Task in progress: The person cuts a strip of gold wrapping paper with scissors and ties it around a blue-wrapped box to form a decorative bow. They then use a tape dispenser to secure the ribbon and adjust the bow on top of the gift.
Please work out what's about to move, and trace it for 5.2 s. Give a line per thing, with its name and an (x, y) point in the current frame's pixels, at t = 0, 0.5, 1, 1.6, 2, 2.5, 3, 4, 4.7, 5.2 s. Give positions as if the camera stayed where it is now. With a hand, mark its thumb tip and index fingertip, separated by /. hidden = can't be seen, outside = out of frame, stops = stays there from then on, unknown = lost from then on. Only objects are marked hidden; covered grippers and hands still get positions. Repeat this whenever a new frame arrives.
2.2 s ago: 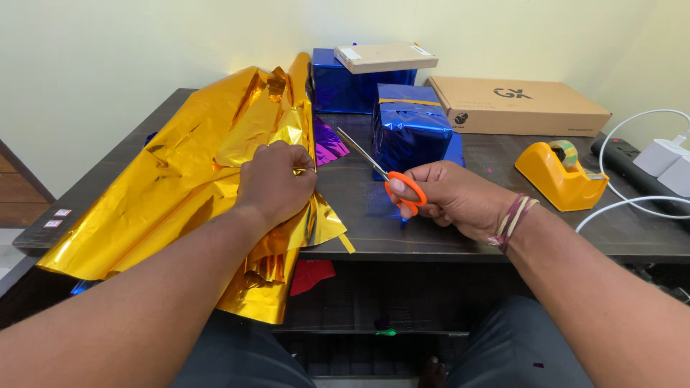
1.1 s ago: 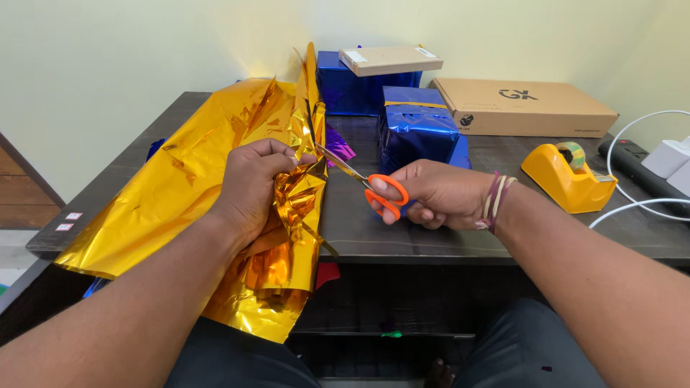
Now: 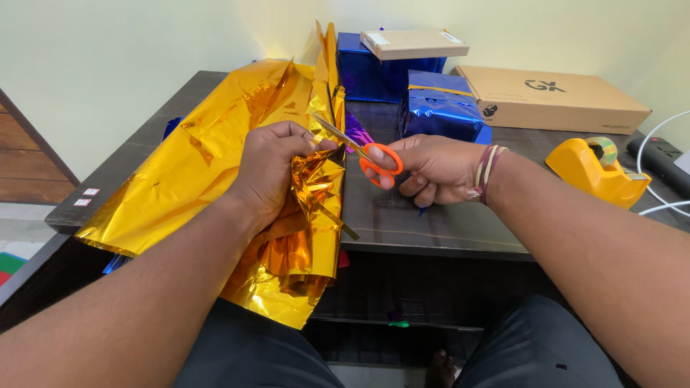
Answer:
orange-handled scissors: (362, 152) (375, 136) (516, 59) (536, 155) (532, 164) (537, 176) stops
gold wrapping paper sheet: (216, 162) (219, 159) (225, 159) (216, 128) (212, 127) (192, 133) (191, 137) (216, 135) stops
gold ribbon strip: hidden hidden hidden hidden hidden hidden hidden (371, 87) (434, 105) (476, 122)
blue gift box with gold band: (442, 110) (442, 110) (442, 110) (442, 110) (442, 110) (442, 110) (442, 110) (442, 110) (442, 110) (449, 126)
left hand: (311, 144)/(312, 146) (319, 144)/(318, 154) (327, 162)/(323, 167) (297, 146)/(292, 151) (289, 145)/(287, 150) (268, 141)/(266, 145) (271, 122)/(271, 123) (375, 51)/(371, 48) (422, 69)/(418, 69) (415, 88)/(416, 120)
right hand: (372, 150)/(374, 175) (383, 147)/(382, 160) (491, 76)/(512, 88) (534, 165)/(543, 166) (526, 181)/(539, 183) (516, 174)/(533, 172) (498, 149)/(515, 151) (460, 88)/(462, 87) (429, 115)/(428, 125) (476, 98)/(471, 98)

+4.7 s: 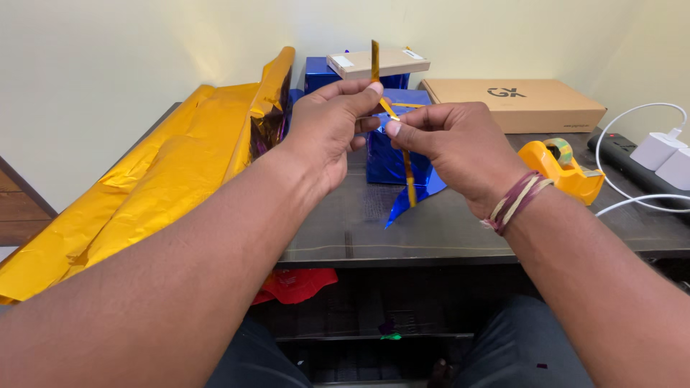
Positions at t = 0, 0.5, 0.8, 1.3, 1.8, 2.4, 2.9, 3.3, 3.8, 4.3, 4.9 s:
gold ribbon strip: (395, 121) (437, 133) (430, 140) (444, 150) (442, 158) (427, 125) (386, 142) (393, 121) (415, 93) (413, 86) (390, 130)
blue gift box with gold band: (395, 145) (401, 142) (402, 142) (406, 146) (406, 154) (411, 166) stops
left hand: (380, 87)/(378, 87) (376, 106)/(383, 134) (374, 106)/(397, 125) (374, 118)/(404, 150) (364, 128)/(381, 177) (441, 98)/(434, 125) (409, 94)/(406, 103) (413, 67)/(414, 80) (413, 59)/(417, 75) (400, 106)/(383, 105) (399, 100)/(403, 101)
right hand: (390, 131)/(391, 140) (434, 111)/(430, 111) (428, 124)/(421, 121) (440, 130)/(430, 127) (440, 148)/(435, 151) (446, 106)/(451, 98) (441, 95)/(431, 99) (404, 129)/(398, 113) (414, 114)/(414, 124) (433, 113)/(439, 109) (418, 115)/(421, 104)

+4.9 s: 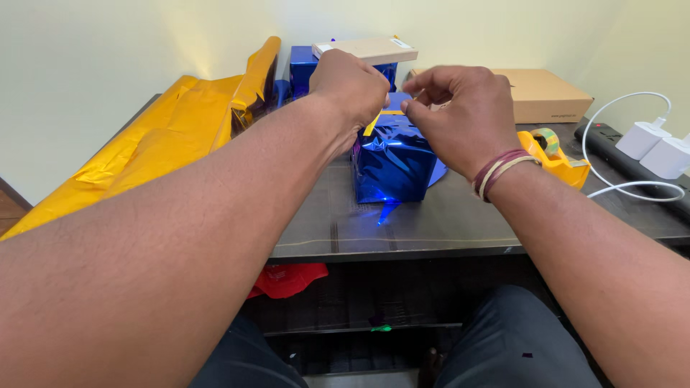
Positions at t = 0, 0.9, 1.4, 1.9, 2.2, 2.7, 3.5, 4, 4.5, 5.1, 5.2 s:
gold ribbon strip: (376, 119) (407, 83) (392, 92) (392, 123) (392, 113) (394, 115) (394, 119) (385, 120) (387, 116) (393, 117) (395, 115)
left hand: (386, 88)/(390, 89) (377, 103)/(355, 74) (387, 104)/(368, 76) (382, 88)/(352, 63) (374, 85)/(337, 67) (373, 104)/(359, 73) (387, 108)/(365, 85) (381, 112)/(368, 86) (390, 113)/(366, 86) (393, 114)/(370, 103) (391, 114)/(371, 103)
right hand: (405, 102)/(408, 91) (418, 107)/(422, 86) (417, 107)/(412, 97) (408, 120)/(396, 115) (406, 120)/(397, 120) (407, 125)/(398, 117) (417, 119)/(396, 118) (395, 121)/(401, 114) (409, 117)/(390, 120) (409, 114)/(399, 120) (405, 111)/(395, 112)

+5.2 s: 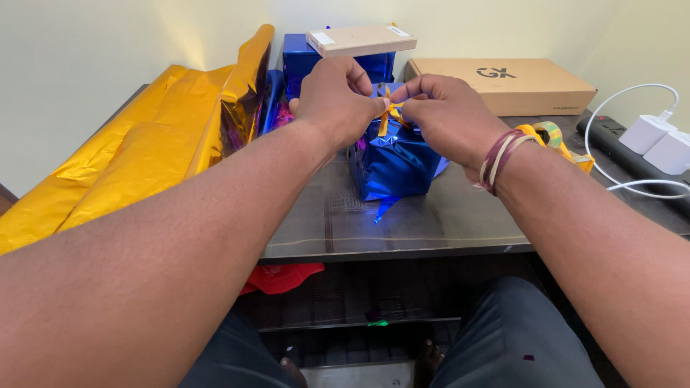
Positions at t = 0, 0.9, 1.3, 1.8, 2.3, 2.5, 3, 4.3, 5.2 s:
left hand: (385, 107)/(365, 97) (388, 108)/(363, 91) (389, 107)/(365, 94) (383, 115)/(377, 106) (383, 113)/(379, 104) (380, 112)/(379, 107) (379, 114)/(379, 107) (365, 131)/(379, 108) (398, 172)/(381, 111)
right hand: (400, 105)/(390, 106) (412, 115)/(400, 108) (413, 112)/(390, 114) (412, 112)/(395, 113) (409, 114)/(393, 102) (411, 110)/(394, 112) (412, 111)/(394, 112) (411, 110)/(396, 108) (535, 117)/(539, 97)

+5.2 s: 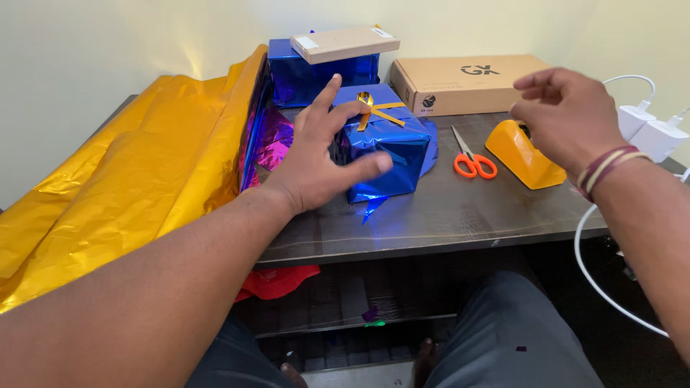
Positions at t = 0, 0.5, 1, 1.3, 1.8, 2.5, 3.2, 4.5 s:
gold ribbon strip: (370, 110) (365, 105) (346, 95) stops
blue gift box with gold band: (383, 142) (377, 137) (362, 127) (358, 125) (361, 124) (365, 120) stops
yellow tape dispenser: (525, 155) (519, 151) (511, 137) (471, 140) (421, 176) stops
left hand: (384, 169)/(367, 110) (377, 177)/(364, 107) (368, 161)/(343, 90) (367, 156)/(339, 88) (362, 159)/(345, 93) (394, 161)/(338, 85) stops
right hand: (517, 112)/(521, 92) (511, 167)/(560, 120) (507, 154)/(536, 120) (478, 153)/(489, 121) (429, 193)/(426, 155) (420, 198)/(413, 165) (453, 154)/(441, 162) (437, 142)/(444, 154)

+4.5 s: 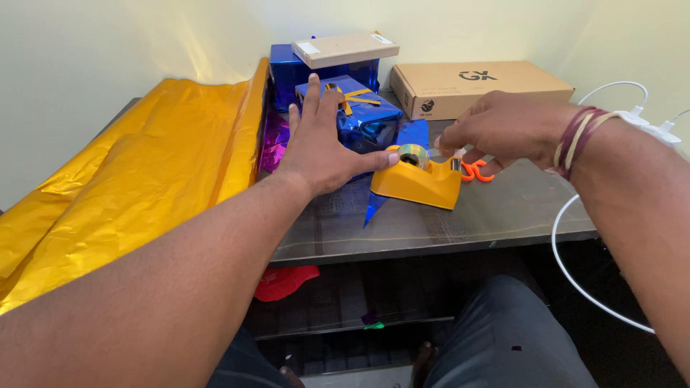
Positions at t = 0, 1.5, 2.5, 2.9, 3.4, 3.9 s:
yellow tape dispenser: (416, 178) (416, 178) (416, 178) (419, 177) (425, 174) (481, 134)
left hand: (394, 164)/(336, 89) (395, 163)/(333, 87) (394, 162)/(337, 86) (395, 158)/(338, 88) (375, 145)/(338, 88) (374, 145)/(336, 86)
right hand: (436, 143)/(443, 155) (479, 155)/(471, 168) (485, 144)/(486, 141) (427, 189)/(440, 130) (435, 205)/(459, 112) (480, 167)/(542, 90)

